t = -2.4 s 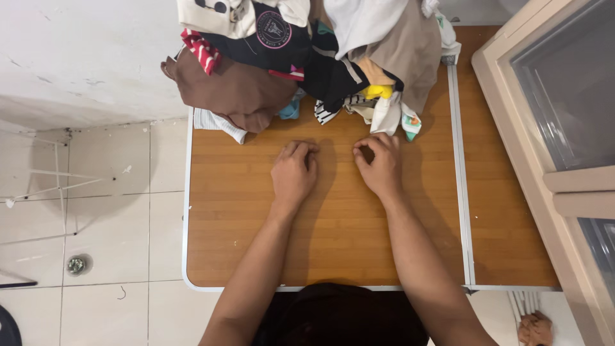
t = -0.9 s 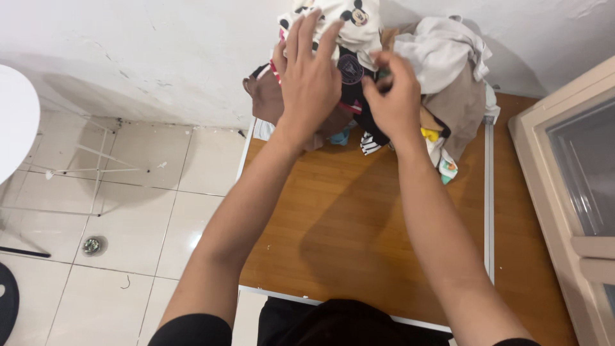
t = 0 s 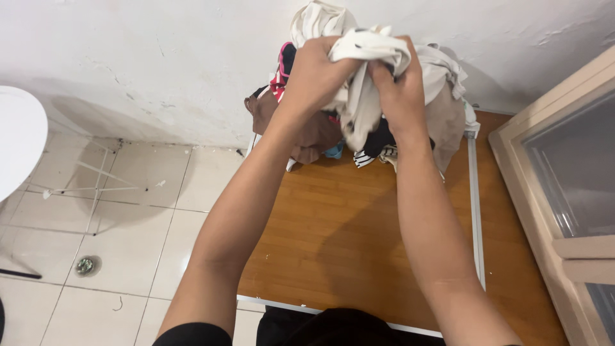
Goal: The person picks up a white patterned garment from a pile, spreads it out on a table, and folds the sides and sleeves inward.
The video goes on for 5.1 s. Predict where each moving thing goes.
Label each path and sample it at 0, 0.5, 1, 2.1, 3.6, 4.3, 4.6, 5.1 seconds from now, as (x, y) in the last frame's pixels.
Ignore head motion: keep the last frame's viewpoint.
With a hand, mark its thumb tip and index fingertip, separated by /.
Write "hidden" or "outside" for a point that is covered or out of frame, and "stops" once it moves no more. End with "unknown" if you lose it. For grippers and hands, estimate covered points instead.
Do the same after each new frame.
white Mickey Mouse print romper: (363, 67) (387, 215) (390, 222) (396, 214) (382, 204) (381, 213) (378, 222) (375, 217)
left hand: (360, 56)/(356, 54) (366, 201)/(383, 177) (386, 199)/(379, 200) (332, 205)/(327, 187) (360, 240)/(357, 232) (338, 231)/(341, 232) (325, 238)/(325, 237) (359, 212)/(358, 193)
right hand: (370, 62)/(375, 50) (377, 195)/(382, 165) (415, 196)/(403, 195) (503, 203)/(493, 196) (406, 238)/(410, 218) (421, 239)/(414, 232) (438, 252)/(427, 239) (379, 219)/(384, 201)

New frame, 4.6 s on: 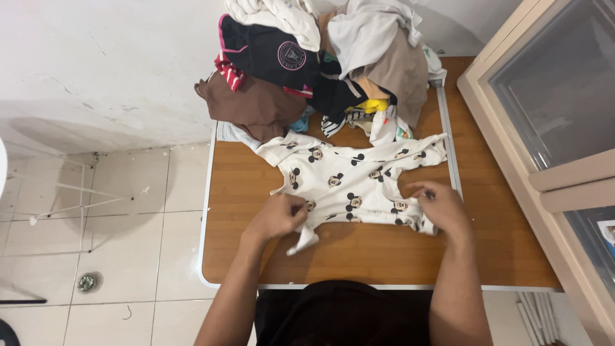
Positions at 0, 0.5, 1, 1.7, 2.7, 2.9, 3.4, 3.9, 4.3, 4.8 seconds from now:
white Mickey Mouse print romper: (352, 183) (348, 180) (345, 191) (349, 192) (350, 199) (350, 198) (349, 198) (348, 204) (345, 206) (342, 205)
left hand: (303, 209)/(304, 208) (336, 175)/(331, 156) (327, 181)/(322, 161) (347, 210)/(344, 182) (289, 144)/(288, 139) (295, 127)/(298, 112) (325, 180)/(331, 162) (325, 200)/(319, 181) (322, 171)/(315, 147) (298, 136)/(307, 126)
right hand: (423, 200)/(410, 188) (358, 179)/(359, 159) (359, 196)/(368, 171) (351, 176)/(363, 151) (384, 182)/(395, 161) (384, 182)/(395, 161) (362, 185)/(366, 164) (357, 208)/(374, 181) (334, 199)/(339, 173) (332, 197)/(341, 169)

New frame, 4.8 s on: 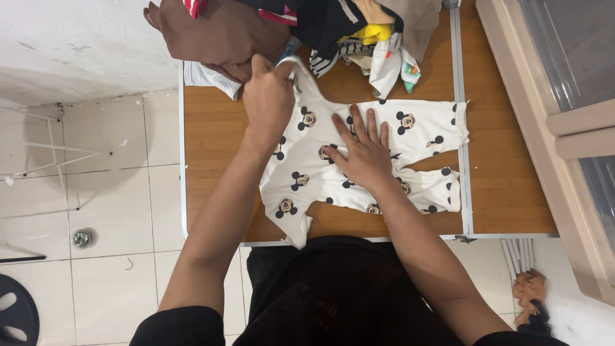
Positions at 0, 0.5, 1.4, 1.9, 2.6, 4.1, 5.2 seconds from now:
white Mickey Mouse print romper: (336, 159) (338, 159) (341, 158) (351, 157) (349, 156) (351, 165) (353, 165)
left hand: (283, 78)/(292, 64) (325, 134)/(318, 103) (334, 139)/(329, 111) (303, 111)/(295, 92) (283, 81)/(292, 67) (280, 155)/(279, 132) (276, 133)/(272, 112)
right hand: (325, 150)/(335, 116) (327, 146)/(343, 108) (339, 142)/(348, 111) (403, 125)/(419, 102) (410, 113)/(417, 103) (420, 139)/(424, 129) (404, 135)/(424, 108)

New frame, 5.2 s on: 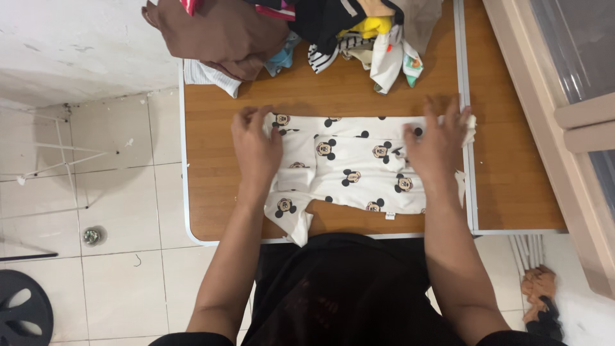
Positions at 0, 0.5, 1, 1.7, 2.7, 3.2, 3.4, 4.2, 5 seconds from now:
left hand: (275, 131)/(271, 110) (317, 144)/(314, 114) (310, 146)/(313, 130) (300, 144)/(302, 127) (378, 144)/(381, 117) (379, 142)/(386, 120) (382, 145)/(385, 124) (381, 141)/(382, 116) (300, 128)/(294, 108)
right hand: (408, 129)/(428, 100) (445, 120)/(451, 101) (441, 118)/(444, 110) (434, 130)/(445, 129) (398, 132)/(408, 109) (395, 128)/(406, 106) (383, 116)/(388, 97) (394, 124)/(413, 98) (394, 124)/(412, 100)

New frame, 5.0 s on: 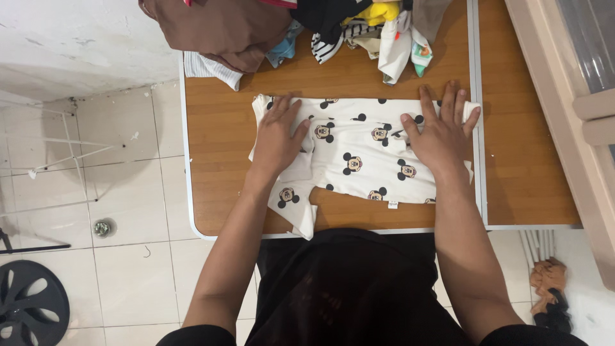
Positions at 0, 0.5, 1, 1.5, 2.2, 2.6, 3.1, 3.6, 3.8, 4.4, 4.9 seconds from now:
left hand: (306, 121)/(299, 100) (263, 100)/(265, 93) (256, 101)/(259, 95) (303, 121)/(308, 104) (307, 126)/(308, 101) (288, 118)/(286, 103) (263, 96)/(262, 91) (261, 95)/(258, 91) (261, 95)/(261, 91) (266, 101)/(267, 96) (267, 101)/(271, 95)
right hand: (403, 116)/(423, 90) (403, 115)/(423, 88) (403, 114)/(423, 88) (326, 136)/(333, 103) (335, 137)/(348, 101) (337, 134)/(363, 97) (301, 152)/(304, 123) unknown

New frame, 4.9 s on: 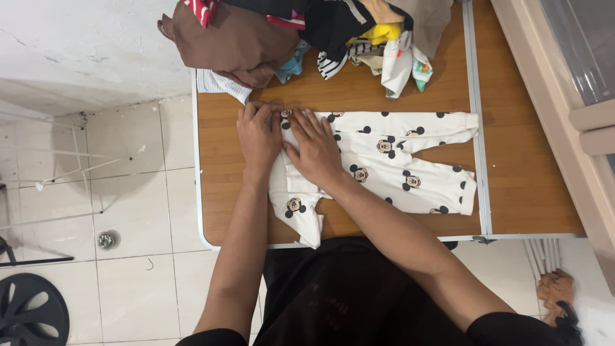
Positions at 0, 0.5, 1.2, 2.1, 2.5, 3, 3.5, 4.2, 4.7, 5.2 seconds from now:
left hand: (277, 113)/(280, 108) (301, 125)/(304, 105) (304, 129)/(310, 118) stops
right hand: (286, 144)/(291, 115) (305, 133)/(305, 110) (319, 141)/(321, 119) (352, 139)/(360, 115) (372, 135)/(382, 112) (403, 127)/(414, 108) (419, 124)/(429, 108) (418, 124)/(425, 109) (323, 177)/(316, 163) (306, 179)/(308, 163)

